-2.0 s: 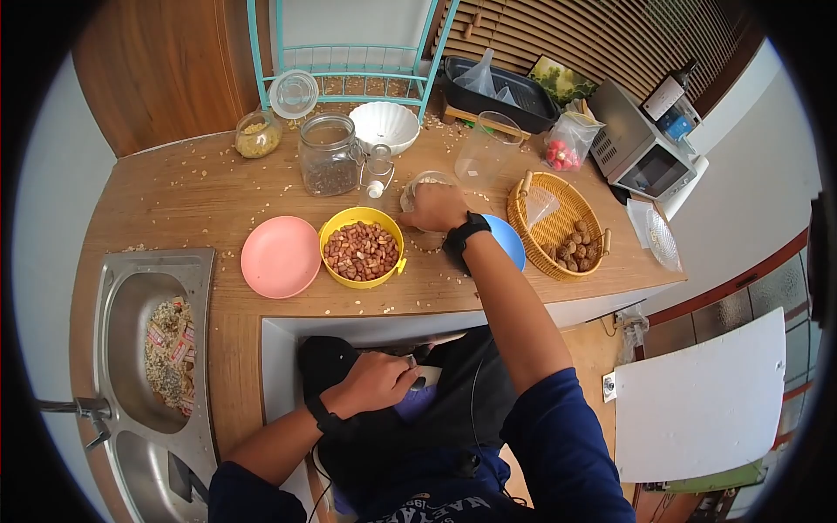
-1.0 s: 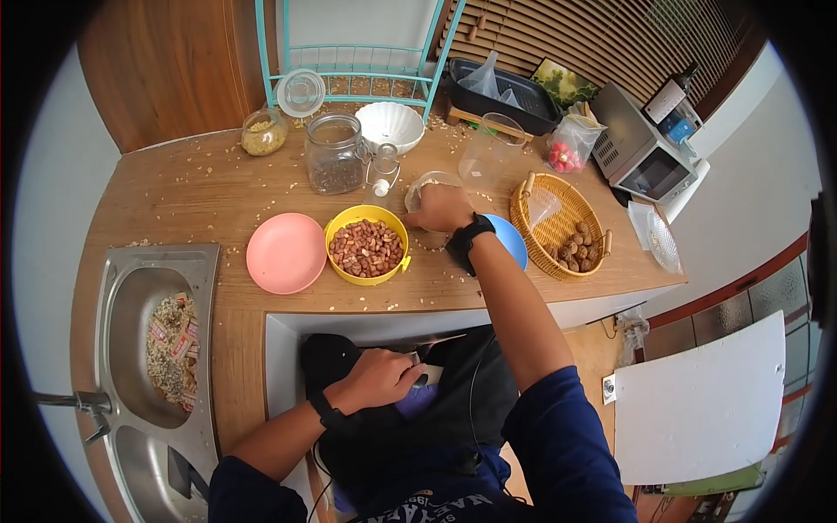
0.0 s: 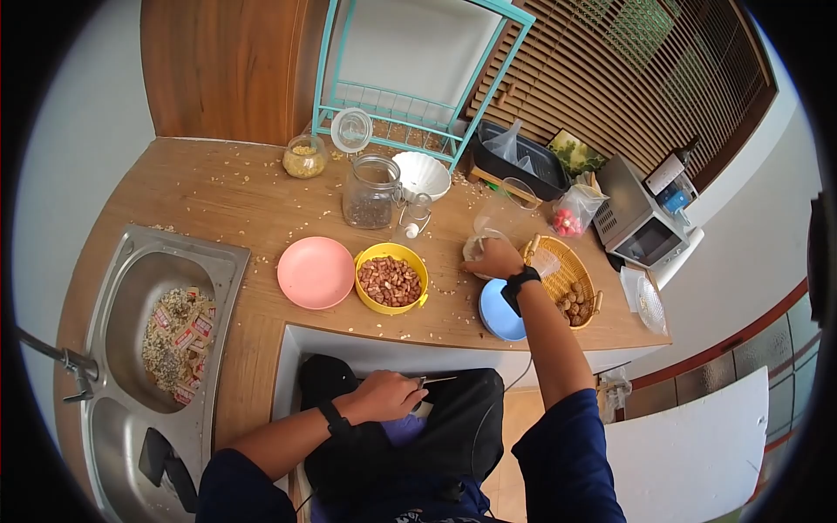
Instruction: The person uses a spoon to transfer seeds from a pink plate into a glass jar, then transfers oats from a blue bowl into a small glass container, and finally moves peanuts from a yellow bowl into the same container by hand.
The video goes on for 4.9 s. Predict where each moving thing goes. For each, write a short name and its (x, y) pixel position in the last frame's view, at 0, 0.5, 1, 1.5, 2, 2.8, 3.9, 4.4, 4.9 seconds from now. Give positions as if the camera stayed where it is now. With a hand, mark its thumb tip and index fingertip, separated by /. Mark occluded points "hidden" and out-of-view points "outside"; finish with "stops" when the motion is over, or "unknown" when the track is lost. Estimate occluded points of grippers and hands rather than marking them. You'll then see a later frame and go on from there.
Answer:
blue bowl: (506, 310) (506, 310) (506, 310) (475, 297) (455, 289) stops
clear swing-top glass bottle: (415, 216) (415, 216) (415, 216) (415, 216) (415, 216) (414, 220) (431, 233) stops
right hand: (465, 266)/(481, 252) (488, 258)/(500, 245) (498, 264)/(504, 252) (468, 331)/(465, 319) (440, 262)/(443, 234) (423, 226)/(419, 212) (444, 225)/(445, 202) (447, 224)/(438, 197) (436, 230)/(432, 200)

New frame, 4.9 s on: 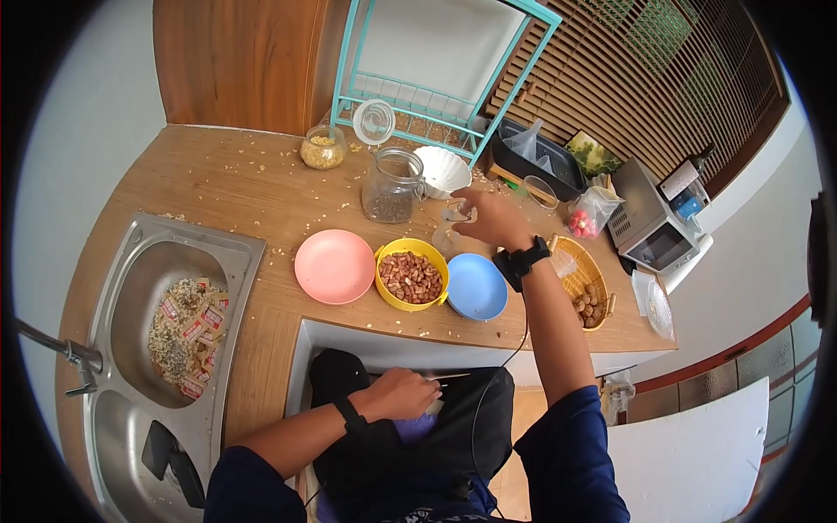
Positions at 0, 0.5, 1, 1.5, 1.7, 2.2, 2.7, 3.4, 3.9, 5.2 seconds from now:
metal spoon: hidden hidden hidden (438, 373) (434, 365) (449, 363) (443, 355) stops
left hand: (436, 396)/(423, 395) (437, 398)/(425, 395) (437, 392)/(429, 389) (442, 370)/(436, 375) (443, 367)/(436, 372) (444, 369)/(444, 369) (438, 363)/(434, 367) (435, 356)/(428, 369) (440, 358)/(441, 362) (435, 356)/(424, 370)
right hand: (459, 227)/(455, 196) (459, 232)/(456, 210) (448, 310)/(447, 290) (452, 388)/(446, 377) (459, 374)/(459, 369) (478, 354)/(479, 350) (475, 335)/(475, 330) (450, 365)/(446, 357) (458, 358)/(460, 350) (481, 323)/(475, 309)

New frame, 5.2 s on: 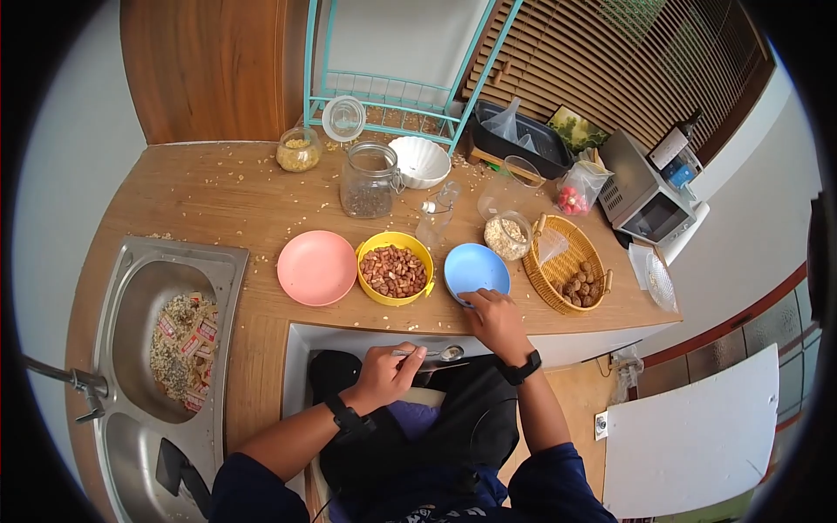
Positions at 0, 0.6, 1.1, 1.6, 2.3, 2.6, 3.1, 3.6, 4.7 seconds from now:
blue bowl: (476, 275) (494, 285) stops
right hand: (470, 312)/(463, 298) (492, 321)/(490, 311) (452, 315)/(454, 296) (377, 308)/(380, 268) (396, 288)/(387, 278) (404, 274)/(396, 264) (415, 274)/(409, 263) (417, 275)/(407, 264) (459, 180)/(453, 172)

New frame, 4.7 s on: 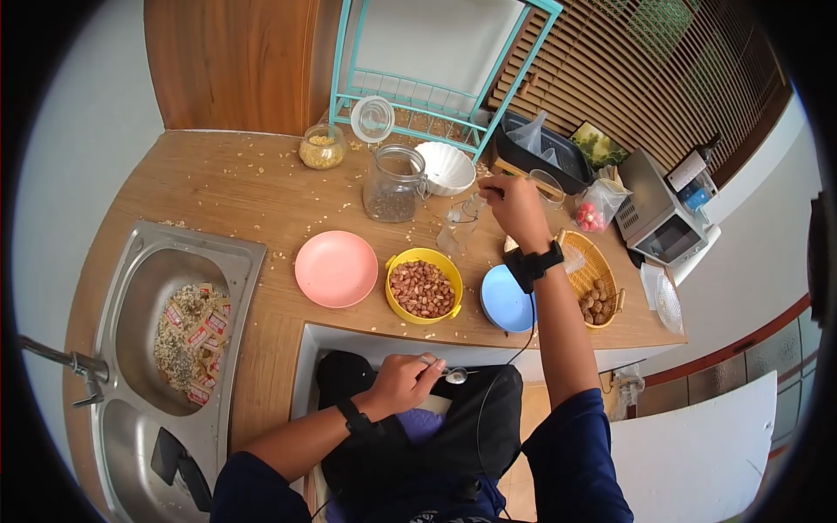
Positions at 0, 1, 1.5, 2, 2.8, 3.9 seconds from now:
left hand: (442, 364)/(432, 374) (443, 365)/(433, 374) (442, 364)/(432, 375) (443, 364)/(435, 372) (442, 363)/(437, 371) (418, 341)/(410, 364)
right hand: (486, 191)/(481, 182) (500, 205)/(479, 181) (499, 211)/(473, 183) (484, 196)/(467, 177) (475, 263)/(471, 242) (448, 207)/(463, 193)

